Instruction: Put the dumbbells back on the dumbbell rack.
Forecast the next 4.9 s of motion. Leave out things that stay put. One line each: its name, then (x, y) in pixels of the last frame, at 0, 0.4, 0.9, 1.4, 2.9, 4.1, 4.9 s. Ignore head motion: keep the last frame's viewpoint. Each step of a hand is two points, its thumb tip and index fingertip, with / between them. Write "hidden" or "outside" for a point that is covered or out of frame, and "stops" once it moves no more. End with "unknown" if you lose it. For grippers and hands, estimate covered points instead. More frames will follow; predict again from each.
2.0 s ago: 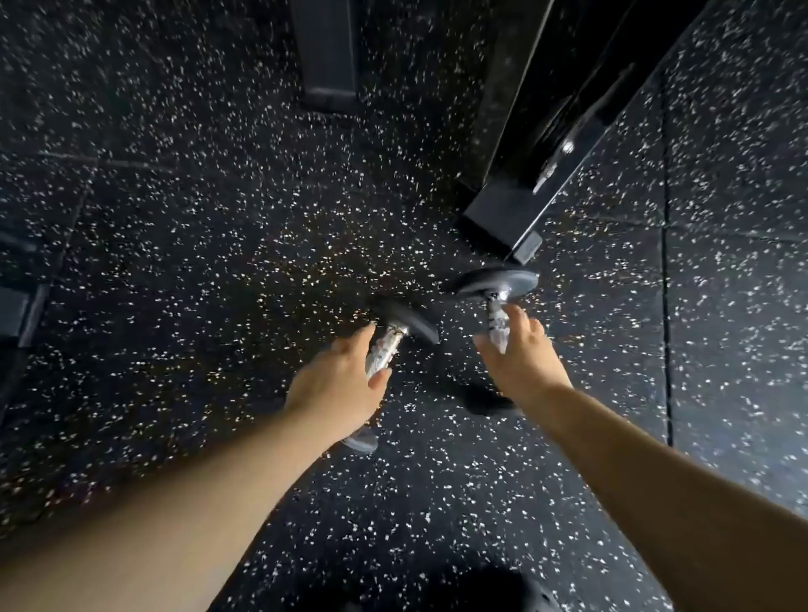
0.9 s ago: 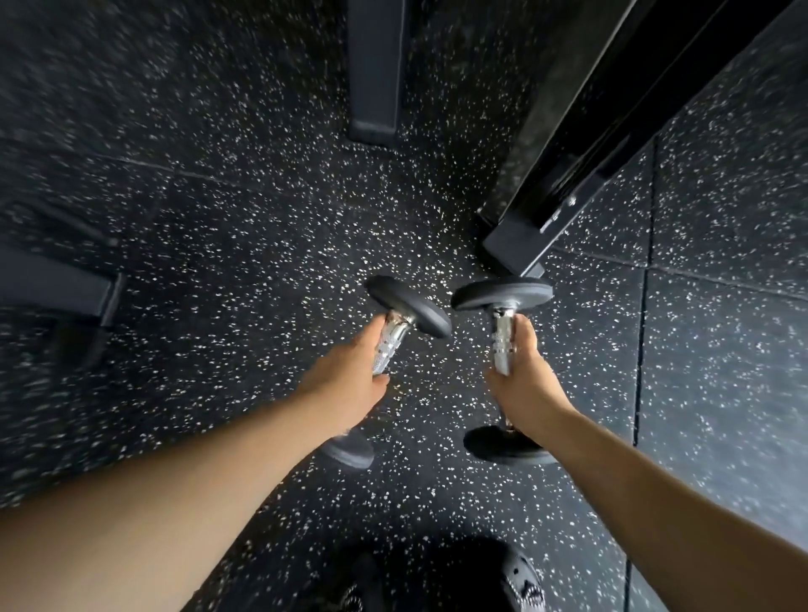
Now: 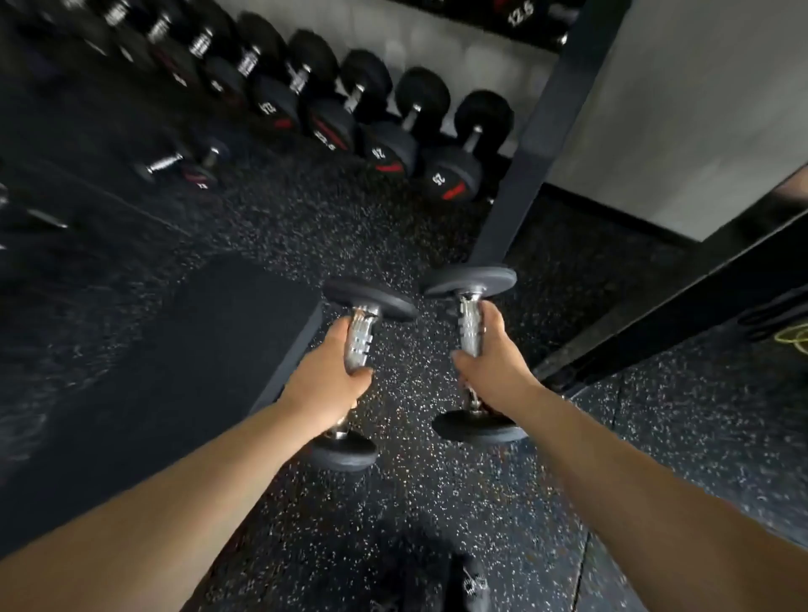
small black 2.5 dumbbell: (353, 376) (339, 260) (247, 111) (224, 21) outside outside outside
small black 2.5 dumbbell: (472, 353) (443, 229) (355, 86) outside outside outside outside
left hand: (369, 369)/(357, 322) (354, 252)/(329, 209) (263, 104)/(235, 65) (235, 16)/outside outside outside outside
right hand: (457, 351)/(471, 300) (423, 228)/(440, 177) (335, 90)/(349, 40) outside outside outside outside

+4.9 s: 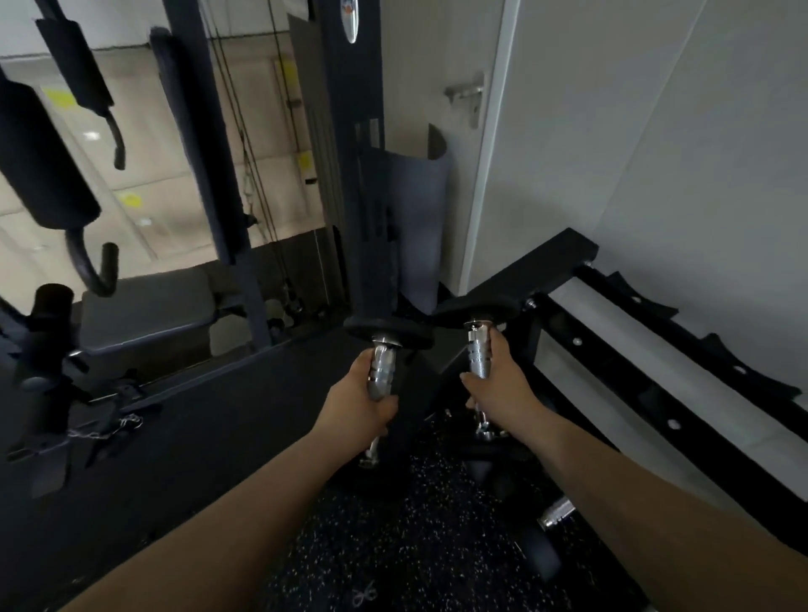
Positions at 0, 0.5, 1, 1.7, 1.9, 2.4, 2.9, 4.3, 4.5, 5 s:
small black 2.5 dumbbell: (377, 401) (444, 315) (529, 299) (600, 316) (602, 321) (602, 331) (598, 331) (605, 320) (610, 315) (613, 313)
small black 2.5 dumbbell: (482, 379) (533, 318) (614, 315) (688, 351) (702, 363) (709, 379) (714, 399) (717, 397) (724, 387) (723, 388)
left hand: (396, 397)/(383, 350) (458, 302)/(462, 271) (548, 284)/(559, 256) (620, 301)/(635, 282) (626, 305)/(635, 288) (628, 317)/(636, 301) (627, 318)/(635, 297) (622, 314)/(636, 290) (630, 304)/(642, 281) (623, 294)/(638, 274)
right hand: (462, 372)/(481, 321) (519, 312)/(540, 281) (603, 305)/(631, 282) (677, 338)/(720, 324) (690, 350)/(734, 338) (695, 362)/(745, 357) (702, 382)/(753, 378) (708, 384)/(752, 381) (720, 371)/(768, 371) (689, 346)/(739, 344)

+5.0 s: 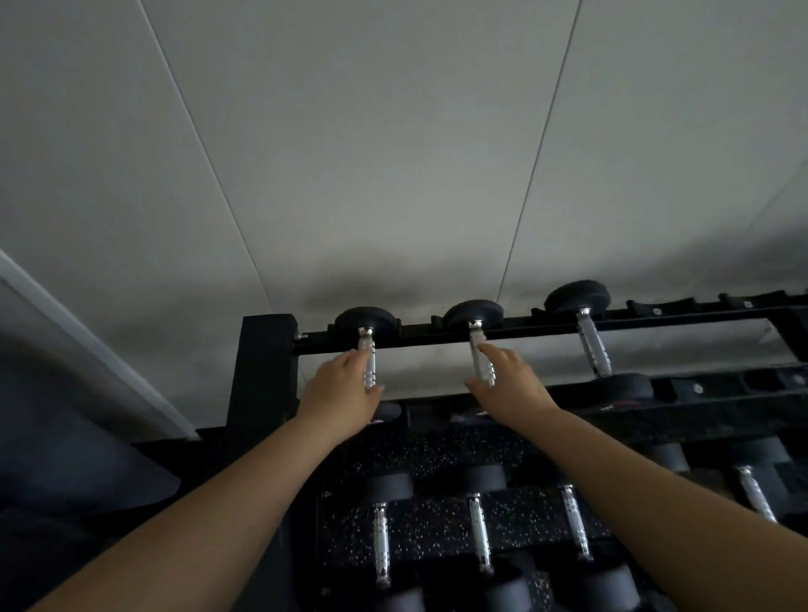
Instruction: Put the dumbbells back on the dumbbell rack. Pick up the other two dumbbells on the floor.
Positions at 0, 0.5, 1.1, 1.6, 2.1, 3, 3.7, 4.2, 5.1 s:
left hand: (381, 380)/(369, 344) (467, 488)/(456, 444) outside/(733, 590) outside outside outside outside outside outside
right hand: (466, 378)/(481, 339) (547, 498)/(560, 453) outside outside outside outside outside/(706, 599) outside/(688, 596) outside

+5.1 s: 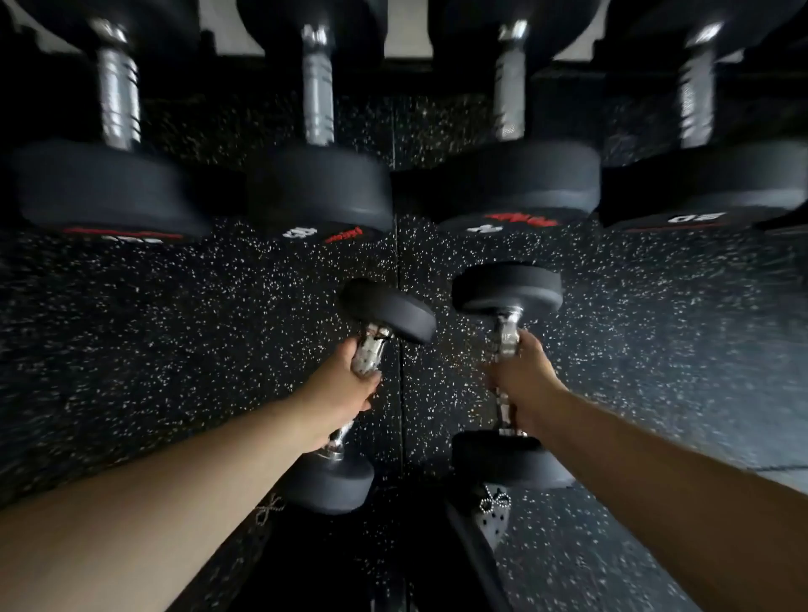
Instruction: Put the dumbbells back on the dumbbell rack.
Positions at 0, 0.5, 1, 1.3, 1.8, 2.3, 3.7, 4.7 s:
black 5 dumbbell: (355, 394) (344, 359) outside outside hidden hidden outside outside
black 7.5 dumbbell: (509, 375) (693, 352) outside outside hidden hidden outside outside
left hand: (377, 372)/(378, 351) (398, 316)/(373, 259) outside outside unknown
right hand: (489, 373)/(492, 334) (637, 354)/(628, 257) outside outside outside unknown

